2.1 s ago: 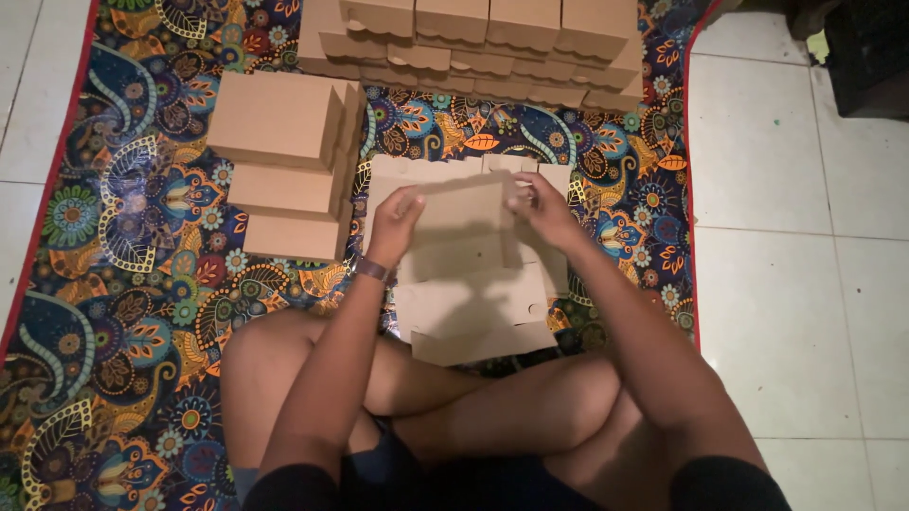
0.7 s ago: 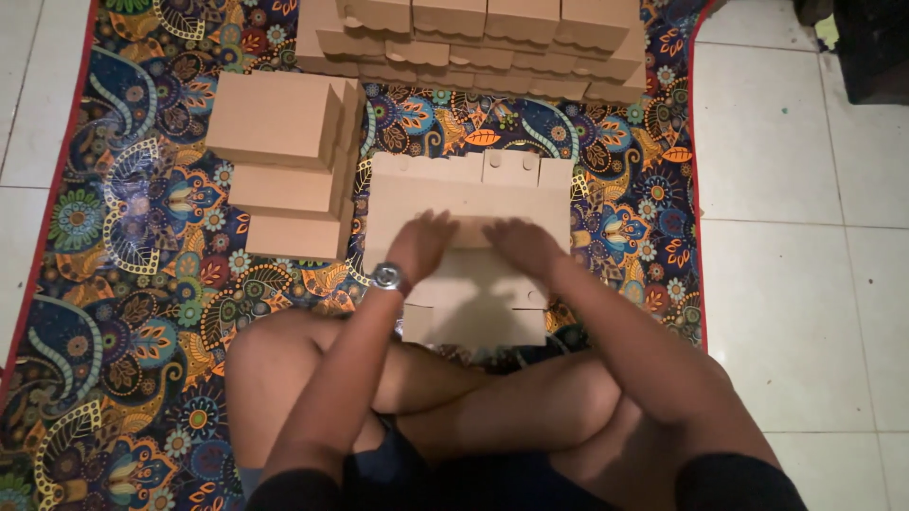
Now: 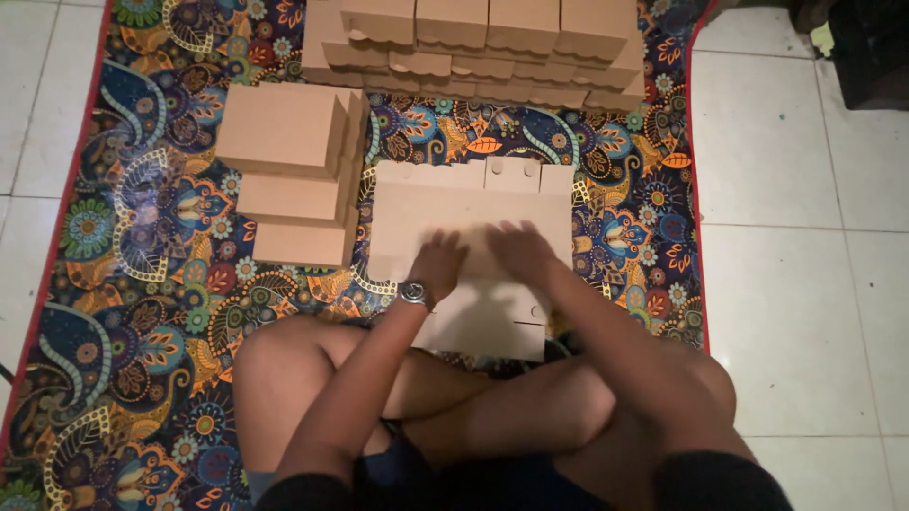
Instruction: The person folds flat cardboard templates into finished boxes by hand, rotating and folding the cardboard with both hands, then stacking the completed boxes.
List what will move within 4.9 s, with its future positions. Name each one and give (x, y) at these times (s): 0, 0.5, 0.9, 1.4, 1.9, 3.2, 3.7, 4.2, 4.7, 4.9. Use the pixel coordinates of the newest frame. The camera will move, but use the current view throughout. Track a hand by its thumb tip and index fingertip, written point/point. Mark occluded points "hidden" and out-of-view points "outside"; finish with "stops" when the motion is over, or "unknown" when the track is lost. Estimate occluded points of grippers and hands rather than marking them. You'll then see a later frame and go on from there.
brown cardboard box template: (480, 287) (495, 287) (492, 258) (492, 240) (488, 232) (502, 205) (506, 202) (506, 203) (486, 195) (484, 192)
left hand: (448, 267)/(466, 249) (468, 240)/(458, 233) (443, 256)/(417, 245) (431, 229)/(430, 217) (441, 249)/(428, 236) (459, 259)/(451, 235) (464, 257)/(458, 250) (483, 281)/(478, 266) (437, 240)/(438, 224) (423, 237)/(424, 217)
right hand: (502, 242)/(491, 231) (534, 267)/(531, 236) (544, 248)/(561, 242) (547, 229)/(546, 214) (509, 236)/(511, 208) (468, 270)/(470, 263) (470, 266)/(468, 261) (473, 259)/(471, 254) (508, 235)/(514, 218) (535, 243)/(551, 223)

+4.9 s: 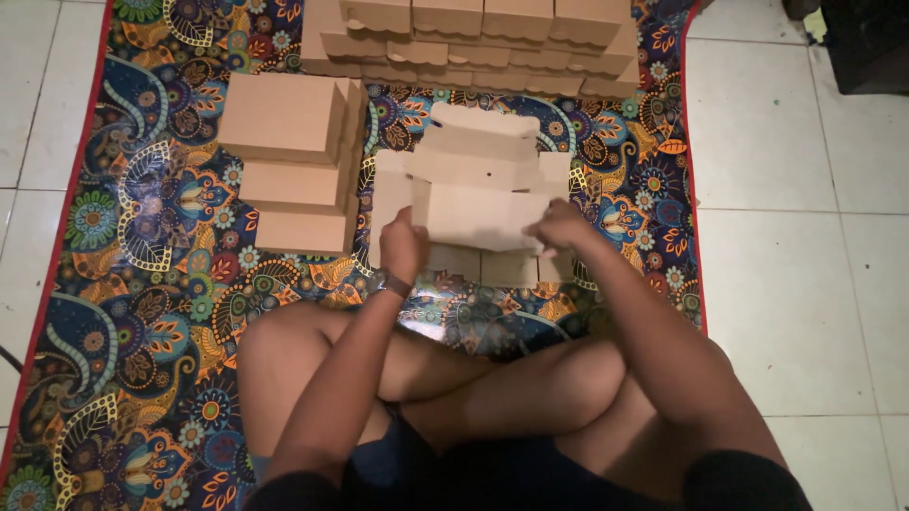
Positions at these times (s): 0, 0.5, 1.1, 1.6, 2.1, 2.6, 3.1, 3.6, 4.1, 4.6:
brown cardboard box template: (477, 183) (464, 181) (461, 180) (463, 181) (463, 181) (462, 180) (465, 183) (468, 184) (469, 195) (507, 217)
left hand: (419, 229)/(419, 210) (486, 239)/(468, 245) (476, 246)/(483, 228) (478, 245)/(481, 229) (473, 244)/(481, 229) (478, 247)/(487, 229) (485, 257)/(495, 237) (439, 216)/(405, 200) (490, 253)/(446, 195) (500, 253)/(494, 223)
right hand: (529, 232)/(545, 213) (508, 234)/(519, 220) (487, 238)/(502, 217) (490, 239)/(502, 221) (488, 242)/(499, 222) (483, 240)/(496, 222) (484, 243)/(494, 235) (511, 232)/(522, 217) (523, 225)/(538, 198) (519, 201)/(518, 187)

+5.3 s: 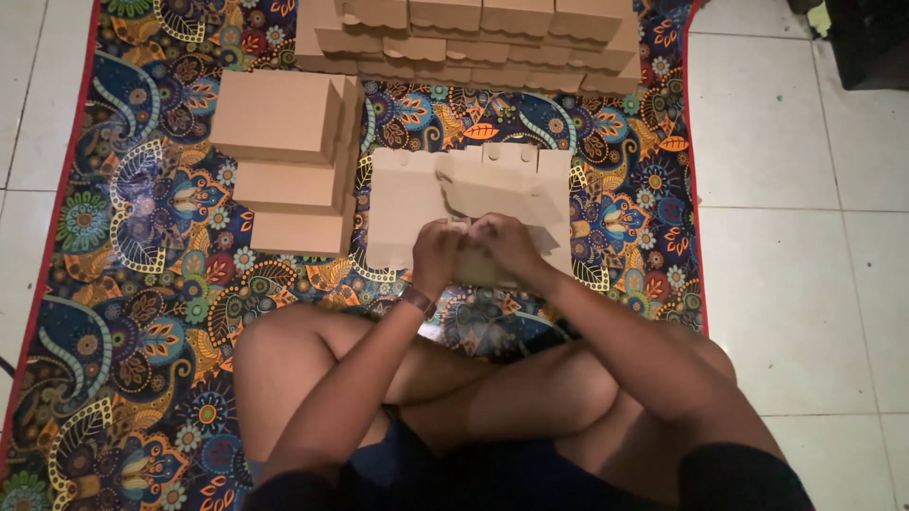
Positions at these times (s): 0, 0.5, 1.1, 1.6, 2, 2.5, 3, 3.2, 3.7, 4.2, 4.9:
brown cardboard box template: (493, 213) (490, 216) (475, 217) (454, 210) (431, 206) (430, 214) (433, 216) (434, 216) (436, 213) (444, 213) (462, 216)
left hand: (459, 227)/(462, 237) (472, 234)/(468, 236) (448, 221)/(445, 207) (430, 209)/(406, 195) (449, 219)/(435, 205) (464, 229)/(463, 212) (471, 230)/(467, 217) (471, 232)/(467, 218) (469, 235)/(465, 214) (474, 246)/(477, 219) (468, 229)/(459, 212)
right hand: (473, 234)/(472, 235) (473, 235)/(472, 227) (472, 227)/(476, 227) (491, 218)/(505, 192) (461, 259)/(475, 224) (472, 236)/(475, 231) (480, 229)/(481, 238) (481, 231)/(479, 237) (487, 221)/(482, 220) (462, 218)/(482, 213) (501, 217)/(489, 215)

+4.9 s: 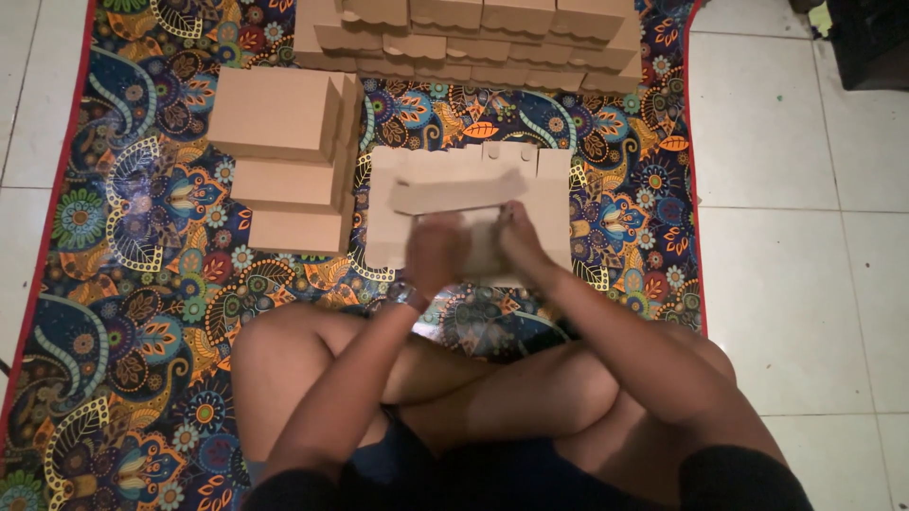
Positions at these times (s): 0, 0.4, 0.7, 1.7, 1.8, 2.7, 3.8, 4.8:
brown cardboard box template: (462, 214) (460, 219) (463, 222) (491, 236) (491, 235) (518, 231) (421, 222) (424, 221)
left hand: (467, 227)/(459, 210) (397, 192)/(387, 177) (419, 198)/(409, 172) (451, 207)/(457, 194) (455, 208)/(463, 201) (469, 220)/(465, 210) (483, 216)/(463, 215) (468, 218)/(468, 226)
right hand: (501, 216)/(489, 214) (489, 225)/(497, 215) (499, 198)/(517, 181) (496, 209)/(498, 222) (497, 209)/(501, 220) (471, 218)/(470, 206) (480, 211)/(480, 209) (471, 222)/(475, 218)

